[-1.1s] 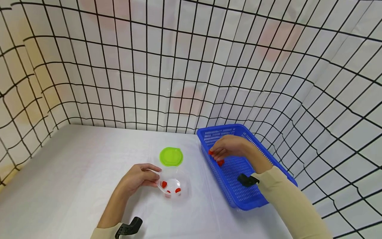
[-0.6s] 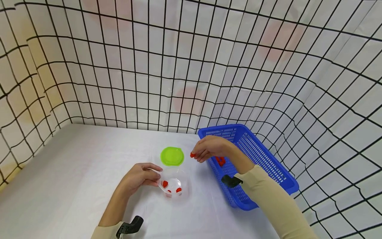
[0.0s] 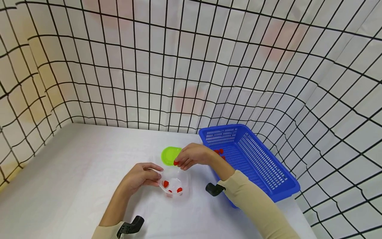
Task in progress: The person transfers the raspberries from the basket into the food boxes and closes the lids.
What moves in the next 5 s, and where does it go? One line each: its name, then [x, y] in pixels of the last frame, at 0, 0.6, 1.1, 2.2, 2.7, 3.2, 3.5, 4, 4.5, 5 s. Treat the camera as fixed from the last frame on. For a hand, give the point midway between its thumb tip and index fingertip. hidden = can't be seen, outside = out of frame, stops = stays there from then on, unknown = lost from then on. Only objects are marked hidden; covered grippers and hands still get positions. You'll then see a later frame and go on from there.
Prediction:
red raspberry: [176, 163] [173, 169] [173, 170] [170, 180] stops
right hand: [178, 161] [175, 167] [176, 168] [177, 167] [187, 155] [207, 145] [218, 146] [228, 154] [230, 158] [228, 159]

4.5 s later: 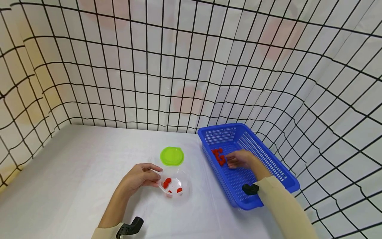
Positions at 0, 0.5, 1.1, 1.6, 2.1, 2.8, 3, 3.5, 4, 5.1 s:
red raspberry: [224, 161] [224, 161] [224, 161] [227, 161] [232, 158] [217, 145] [210, 144] [192, 152] [178, 165] [175, 170]
right hand: [229, 157] [227, 158] [226, 159] [229, 159] [235, 155] [221, 143] [213, 143] [194, 151] [181, 164] [178, 168]

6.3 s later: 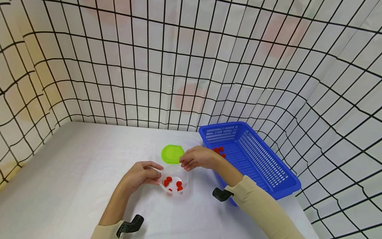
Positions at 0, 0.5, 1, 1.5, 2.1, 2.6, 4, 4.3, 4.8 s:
red raspberry: [222, 162] [222, 162] [222, 162] [222, 162] [222, 162] [223, 162] [224, 157] [220, 150] [210, 143]
right hand: [183, 160] [201, 142] [217, 142] [223, 149] [226, 155] [226, 159] [227, 154] [224, 148] [212, 144]

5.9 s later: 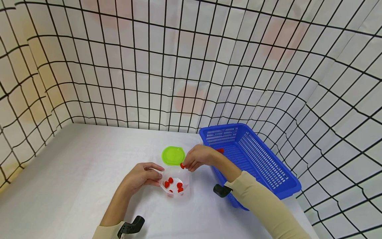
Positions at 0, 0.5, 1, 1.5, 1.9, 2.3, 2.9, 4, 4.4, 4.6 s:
red raspberry: [182, 165] [181, 170] [175, 178] stops
right hand: [185, 165] [184, 169] [184, 169] [185, 168] [193, 156] [205, 147] [226, 147] [229, 154] [227, 156] [226, 157]

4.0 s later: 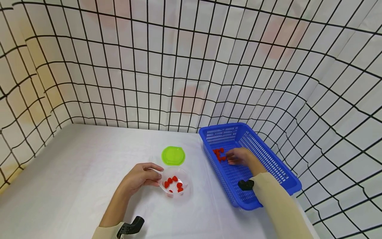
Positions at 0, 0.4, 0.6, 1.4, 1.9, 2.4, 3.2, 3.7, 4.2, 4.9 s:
red raspberry: [224, 159] [224, 159] [224, 159] [224, 159] [226, 154] [217, 142] [192, 153] [183, 165] [182, 170] [183, 170]
right hand: [229, 154] [227, 156] [226, 156] [227, 158] [227, 152] [219, 141] [195, 153] [186, 163] [184, 169] [185, 169]

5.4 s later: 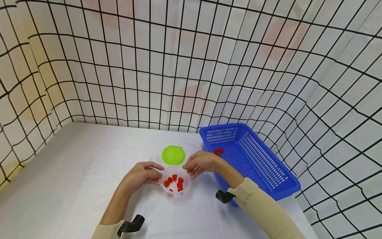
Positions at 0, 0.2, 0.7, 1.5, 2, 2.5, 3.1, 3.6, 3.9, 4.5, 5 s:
red raspberry: [219, 159] [219, 159] [219, 159] [219, 159] [219, 159] [220, 159] [220, 158] [223, 152] [221, 146] [208, 141] [192, 155]
right hand: [187, 169] [188, 166] [206, 147] [223, 149] [223, 155] [222, 156] [222, 156] [225, 151] [223, 145] [211, 140] [195, 154]

